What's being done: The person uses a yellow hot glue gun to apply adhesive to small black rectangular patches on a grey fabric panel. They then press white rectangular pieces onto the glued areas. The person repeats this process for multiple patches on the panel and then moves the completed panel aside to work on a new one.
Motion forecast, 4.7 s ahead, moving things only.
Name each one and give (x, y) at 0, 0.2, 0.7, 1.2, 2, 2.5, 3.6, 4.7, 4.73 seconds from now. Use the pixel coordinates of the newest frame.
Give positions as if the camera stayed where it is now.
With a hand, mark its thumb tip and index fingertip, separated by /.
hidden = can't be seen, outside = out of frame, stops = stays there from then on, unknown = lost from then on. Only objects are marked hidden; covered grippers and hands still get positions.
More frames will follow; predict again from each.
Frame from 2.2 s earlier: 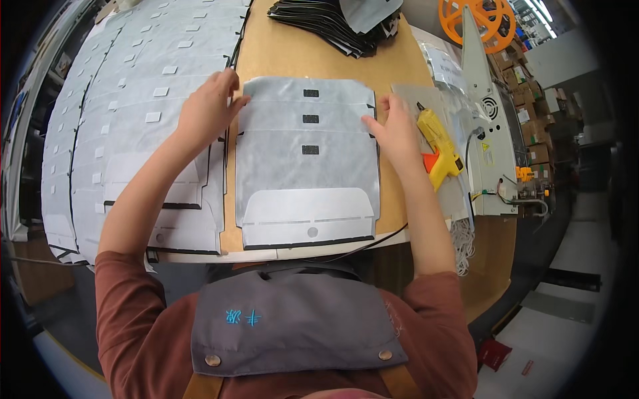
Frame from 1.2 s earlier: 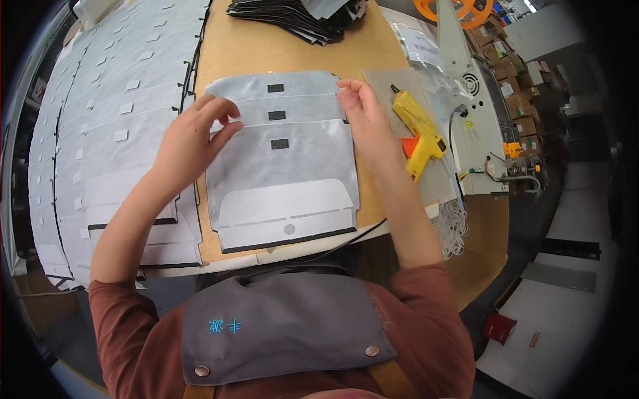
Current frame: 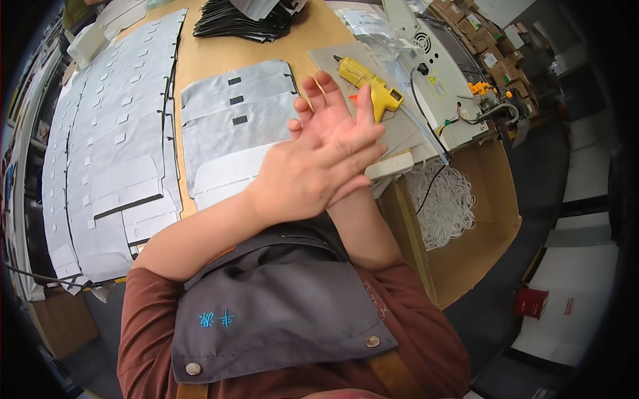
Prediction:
yellow hot glue gun: (373, 88) (373, 88) (374, 91) (386, 84) (524, 33) (499, 13) (310, 124) stops
left hand: (357, 178)/(382, 151) (343, 209)/(374, 192) (284, 237)/(287, 227) (227, 249)/(225, 243) (253, 256)/(252, 230) (158, 283)/(163, 273) (212, 186)/(211, 159) stops
right hand: (372, 85)/(320, 75) (397, 96)/(351, 81) (356, 112)/(387, 121) (376, 104)/(381, 99) (529, 54)/(498, 5) (514, 47)/(473, 3) (311, 147)/(306, 126) (302, 140)/(312, 135) (302, 140)/(312, 135)

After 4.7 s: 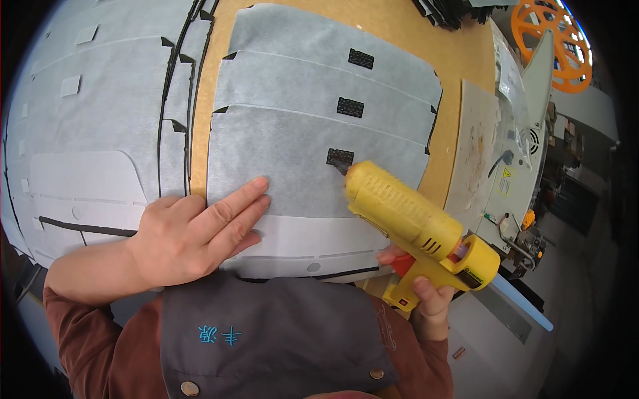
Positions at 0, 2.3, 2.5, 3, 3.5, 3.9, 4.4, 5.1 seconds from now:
right hand: (418, 280)/(410, 225) (416, 274)/(412, 218) (420, 272)/(417, 219) (422, 273)/(420, 225) (421, 266)/(409, 221) (413, 275)/(407, 226) (414, 276)/(415, 229) (424, 268)/(417, 223)

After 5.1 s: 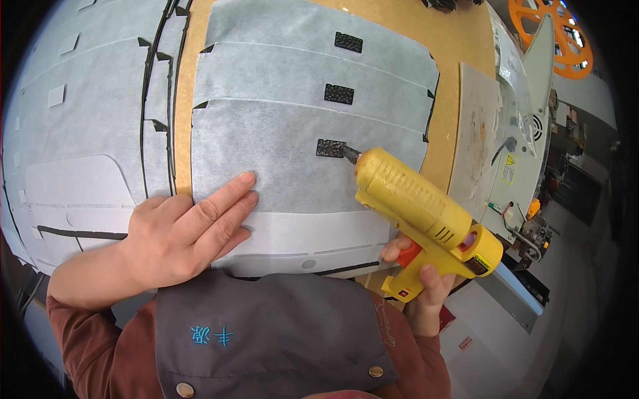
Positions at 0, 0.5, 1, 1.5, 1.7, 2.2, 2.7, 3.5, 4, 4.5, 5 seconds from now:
yellow hot glue gun: (426, 222) (419, 217) (430, 220) (423, 226) (422, 223) (416, 225) (423, 228) (426, 221) (447, 204) (472, 163) (478, 173)
right hand: (426, 264)/(418, 216) (414, 266)/(410, 214) (421, 265)/(424, 214) (424, 268)/(415, 222) (424, 266)/(414, 218) (411, 275)/(411, 221) (425, 267)/(417, 221) (427, 263)/(417, 217) (461, 242)/(434, 210) (488, 179)/(469, 167) (468, 207)/(466, 208)

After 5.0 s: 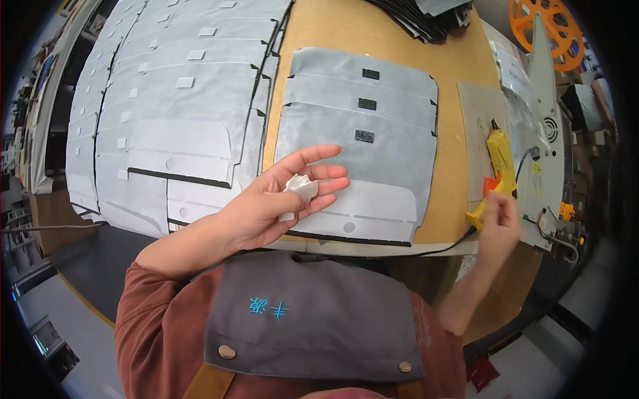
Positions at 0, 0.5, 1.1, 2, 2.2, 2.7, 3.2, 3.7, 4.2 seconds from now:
white rectangular piece: hidden (319, 202) (339, 201) (361, 131) (363, 135) stops
bunch of small white pieces: (299, 191) (309, 196) (289, 201) hidden hidden hidden hidden hidden hidden
left hand: (303, 208)/(333, 150) (315, 216)/(345, 152) (307, 162)/(316, 159) (335, 129)/(337, 125) (336, 138)/(348, 127) (334, 146)/(359, 139) (334, 147)/(358, 140) (330, 152)/(361, 137) (339, 145)/(361, 137)
right hand: (487, 195)/(488, 199) (329, 206)/(338, 194) (334, 204)/(341, 197) (369, 133)/(376, 141) (370, 137)/(377, 144) (374, 141)/(382, 147) (376, 172)/(376, 140) (373, 172)/(373, 140) (371, 161)/(372, 135)

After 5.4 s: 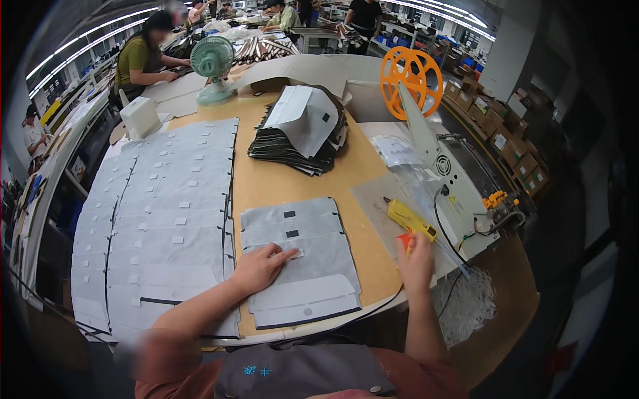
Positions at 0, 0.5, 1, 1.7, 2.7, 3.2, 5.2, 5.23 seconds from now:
yellow hot glue gun: (413, 223) (415, 226) (441, 215) (489, 151) (349, 231) (348, 239) (360, 240) (360, 240)
left hand: (283, 263)/(297, 250) (282, 262)/(294, 245) (280, 260)/(287, 247) (244, 343)/(252, 344) (255, 273)/(261, 260) stops
right hand: (397, 242)/(409, 236) (406, 246)/(417, 248) (425, 247)/(434, 234) (497, 168)/(475, 138) (354, 248)/(343, 233) (350, 259)/(342, 241) (362, 256)/(357, 241) (362, 256)/(357, 242)

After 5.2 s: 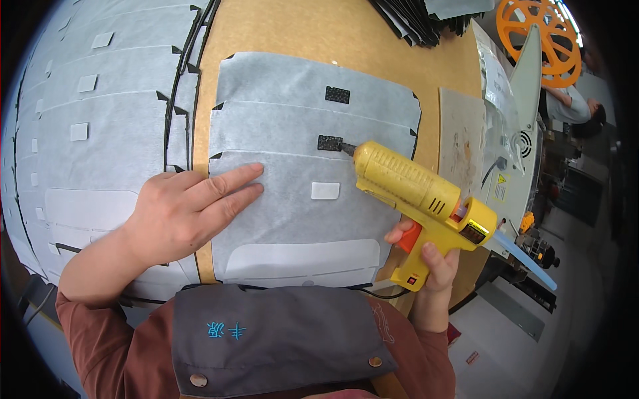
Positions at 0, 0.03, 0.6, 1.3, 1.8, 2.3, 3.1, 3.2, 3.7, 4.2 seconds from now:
right hand: (425, 248)/(421, 202) (425, 247)/(420, 202) (421, 240)/(410, 198) (423, 249)/(414, 208) (418, 243)/(408, 201) (422, 244)/(419, 201) (423, 245)/(419, 203) (422, 244)/(418, 203) (423, 247)/(420, 203) (418, 242)/(408, 198)

